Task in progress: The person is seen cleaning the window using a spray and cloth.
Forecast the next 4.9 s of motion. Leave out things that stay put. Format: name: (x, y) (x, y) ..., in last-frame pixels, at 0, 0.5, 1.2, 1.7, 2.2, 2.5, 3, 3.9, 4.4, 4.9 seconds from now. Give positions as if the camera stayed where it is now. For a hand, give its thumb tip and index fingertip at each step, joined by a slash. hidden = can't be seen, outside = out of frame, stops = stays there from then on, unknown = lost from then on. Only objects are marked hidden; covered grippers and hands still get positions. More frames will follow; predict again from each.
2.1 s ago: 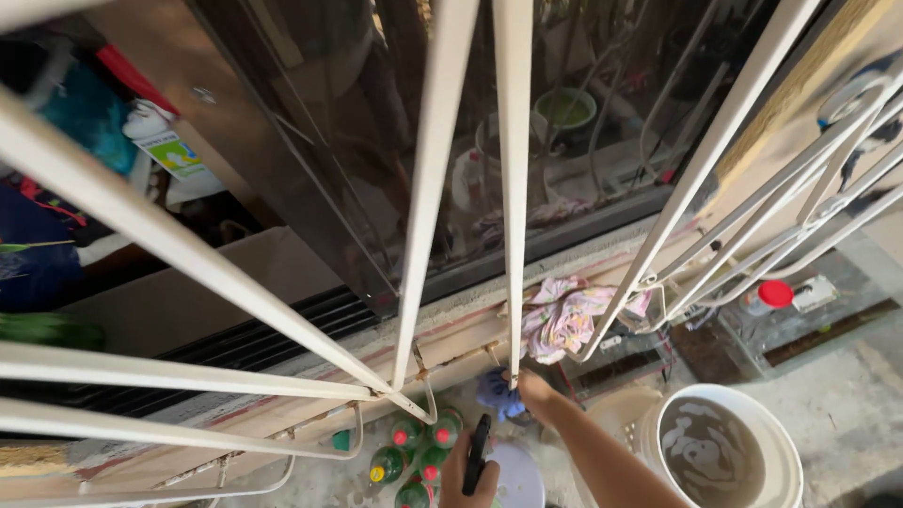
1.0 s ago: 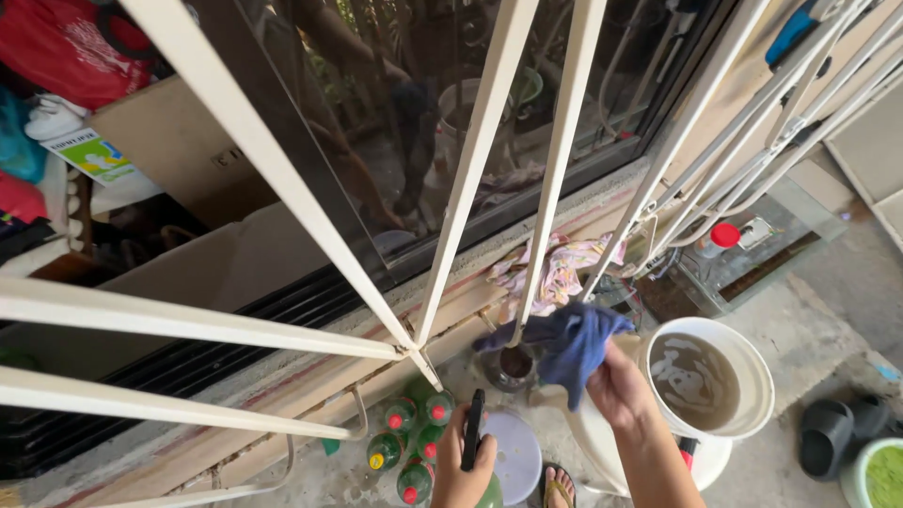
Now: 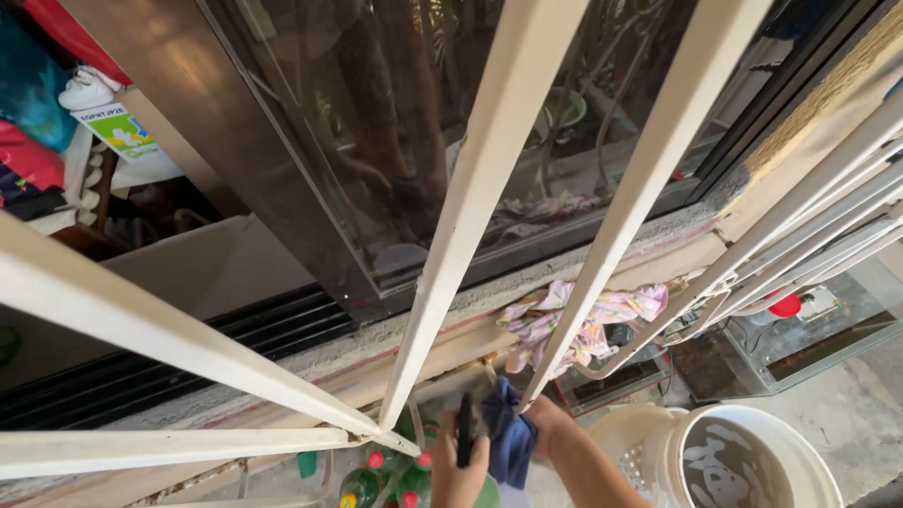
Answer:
blue cloth: (508, 430) (493, 393) (507, 403) (496, 429) (470, 383) (508, 360) (500, 350) (480, 451) (452, 486) (450, 472)
green spray bottle with black trigger: (470, 454) (476, 465) (474, 477) (475, 485) outside outside outside outside outside outside
left hand: (480, 435)/(469, 416) (485, 445)/(471, 426) (482, 443)/(472, 439) (478, 449)/(469, 449) (469, 493)/(446, 459) outside/(422, 488) (425, 498)/(391, 472) outside/(399, 506) (403, 478)/(359, 452) (406, 498)/(376, 447)
right hand: (504, 389)/(490, 397) (495, 357)/(479, 377) (514, 366)/(493, 373) (508, 404)/(490, 405) (427, 419)/(429, 398) (470, 372)/(492, 360) (455, 388)/(465, 371) (505, 437)/(466, 430) (463, 466)/(416, 474) (470, 465)/(433, 466)

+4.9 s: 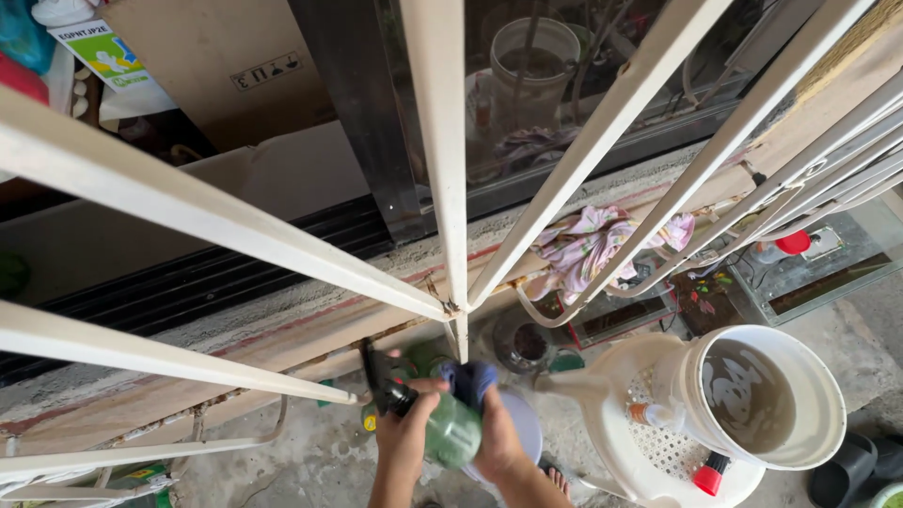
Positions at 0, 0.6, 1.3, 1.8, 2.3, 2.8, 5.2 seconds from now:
blue cloth: (470, 381) (480, 369) (433, 365) (444, 364) (447, 336) (434, 293) (456, 283)
green spray bottle with black trigger: (435, 418) (437, 451) (431, 430) (423, 429) (422, 438) (393, 475) hidden
left hand: (435, 397)/(403, 357) (458, 459)/(457, 417) (456, 453)/(438, 392) (441, 430)/(409, 373) (448, 451)/(418, 397) (418, 471)/(383, 434) unknown
right hand: (489, 374)/(454, 376) (491, 318)/(456, 341) (440, 318)/(439, 327) (448, 322)/(462, 341) (442, 313)/(447, 336) (421, 333)/(417, 297) (411, 292)/(418, 285)

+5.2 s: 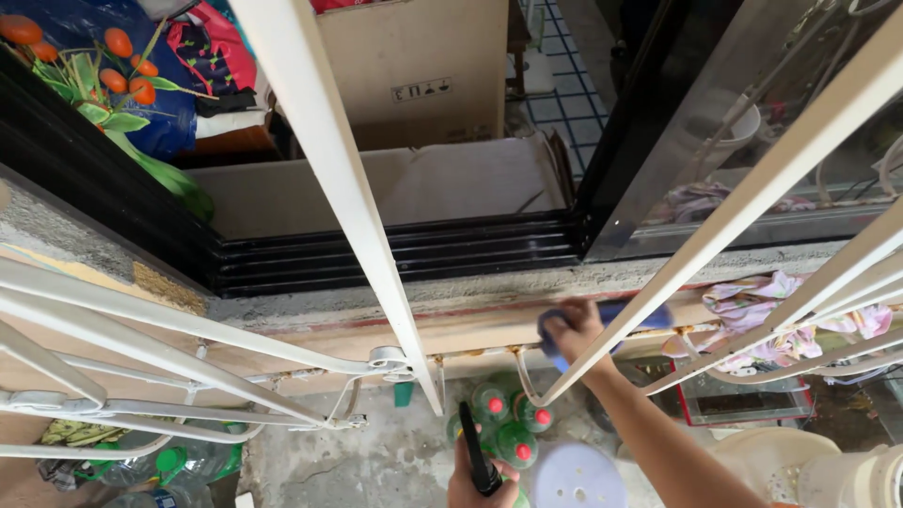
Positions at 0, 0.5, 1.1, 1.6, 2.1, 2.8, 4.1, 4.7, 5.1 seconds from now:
blue cloth: (600, 319) (458, 374) (478, 364) (511, 342) (527, 385) (588, 459) (522, 437) (460, 393) (476, 458)
green spray bottle with black trigger: hidden (447, 475) (470, 487) (509, 487) (510, 484) (522, 490) outside outside outside
right hand: (550, 317)/(556, 312) (456, 387)/(424, 357) (487, 357)/(468, 354) (556, 365)/(537, 353) (525, 370)/(513, 375) (599, 411)/(564, 418) (511, 473)/(514, 442) (426, 397)/(426, 399) (539, 411)/(486, 416)

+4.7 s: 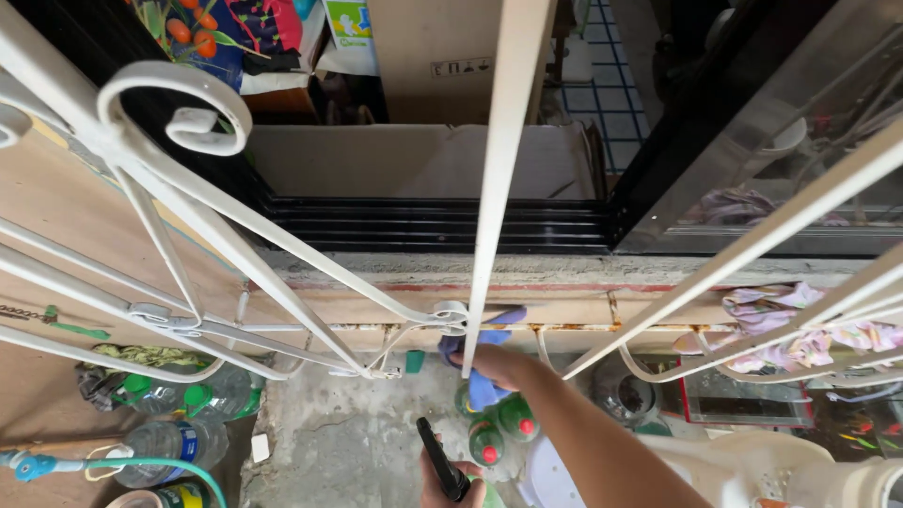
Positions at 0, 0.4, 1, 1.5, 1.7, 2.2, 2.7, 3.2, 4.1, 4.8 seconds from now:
blue cloth: (484, 360) (506, 410) outside outside outside outside outside outside outside outside
green spray bottle with black trigger: (450, 474) (469, 487) outside outside outside outside stops
left hand: (475, 482)/(433, 438) (486, 484)/(449, 421) outside/(764, 459) outside outside outside outside/(782, 486) outside outside outside
right hand: (452, 360)/(451, 362) (565, 377)/(517, 376) outside/(894, 460) outside outside outside outside outside outside outside

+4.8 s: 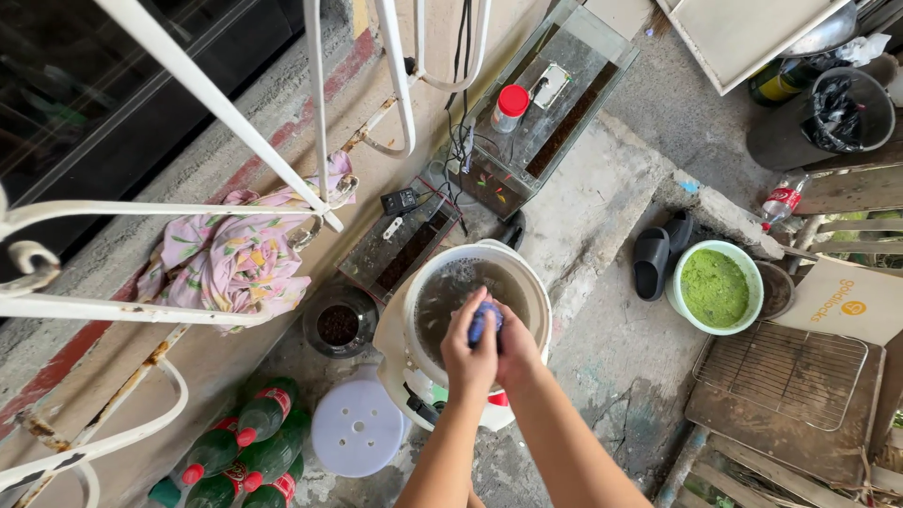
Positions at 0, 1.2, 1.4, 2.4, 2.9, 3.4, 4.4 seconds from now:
blue cloth: (484, 325) (491, 340) (380, 414) outside hidden hidden outside
pink floral cloth: (237, 257) (237, 257) (237, 257) outside hidden outside outside
left hand: (489, 313)/(479, 291) (466, 312)/(473, 321) (348, 381)/(369, 373) outside unknown
right hand: (494, 300)/(476, 303) (489, 318)/(497, 317) (336, 384)/(327, 349) outside unknown

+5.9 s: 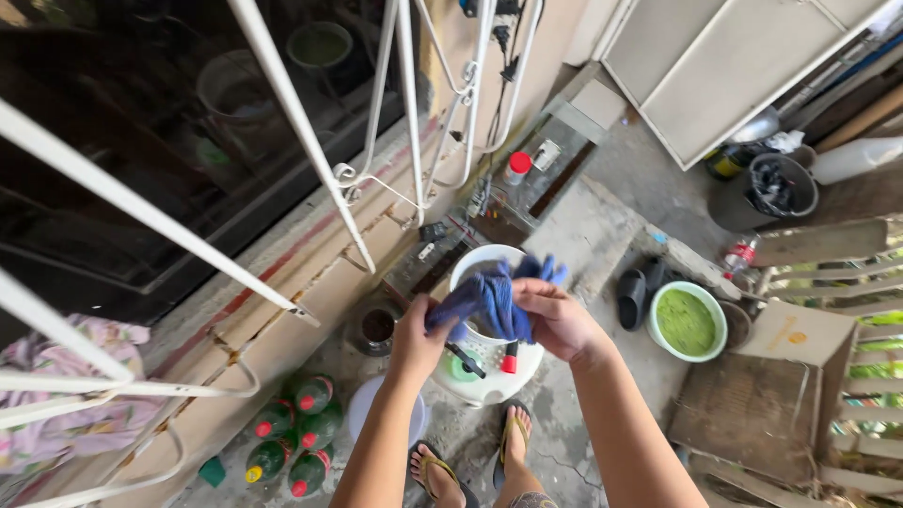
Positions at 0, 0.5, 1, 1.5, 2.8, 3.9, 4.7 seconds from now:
blue cloth: (494, 299) (468, 320) (413, 317) (281, 448) (460, 352) (462, 312) (318, 411)
green spray bottle with black trigger: (464, 365) (464, 365) (464, 365) (464, 365) hidden (411, 380) (278, 441)
left hand: (455, 320)/(437, 313) (403, 279)/(435, 284) (350, 307)/(372, 307) (225, 435)/(213, 445) (388, 330)/(377, 325) (393, 372)/(381, 377) (260, 416)/(256, 398)
right hand: (519, 294)/(504, 292) (523, 294)/(522, 275) (482, 276)/(475, 269) (357, 382)/(341, 383) (457, 322)/(451, 310) (409, 325)/(408, 314) (268, 378)/(258, 403)

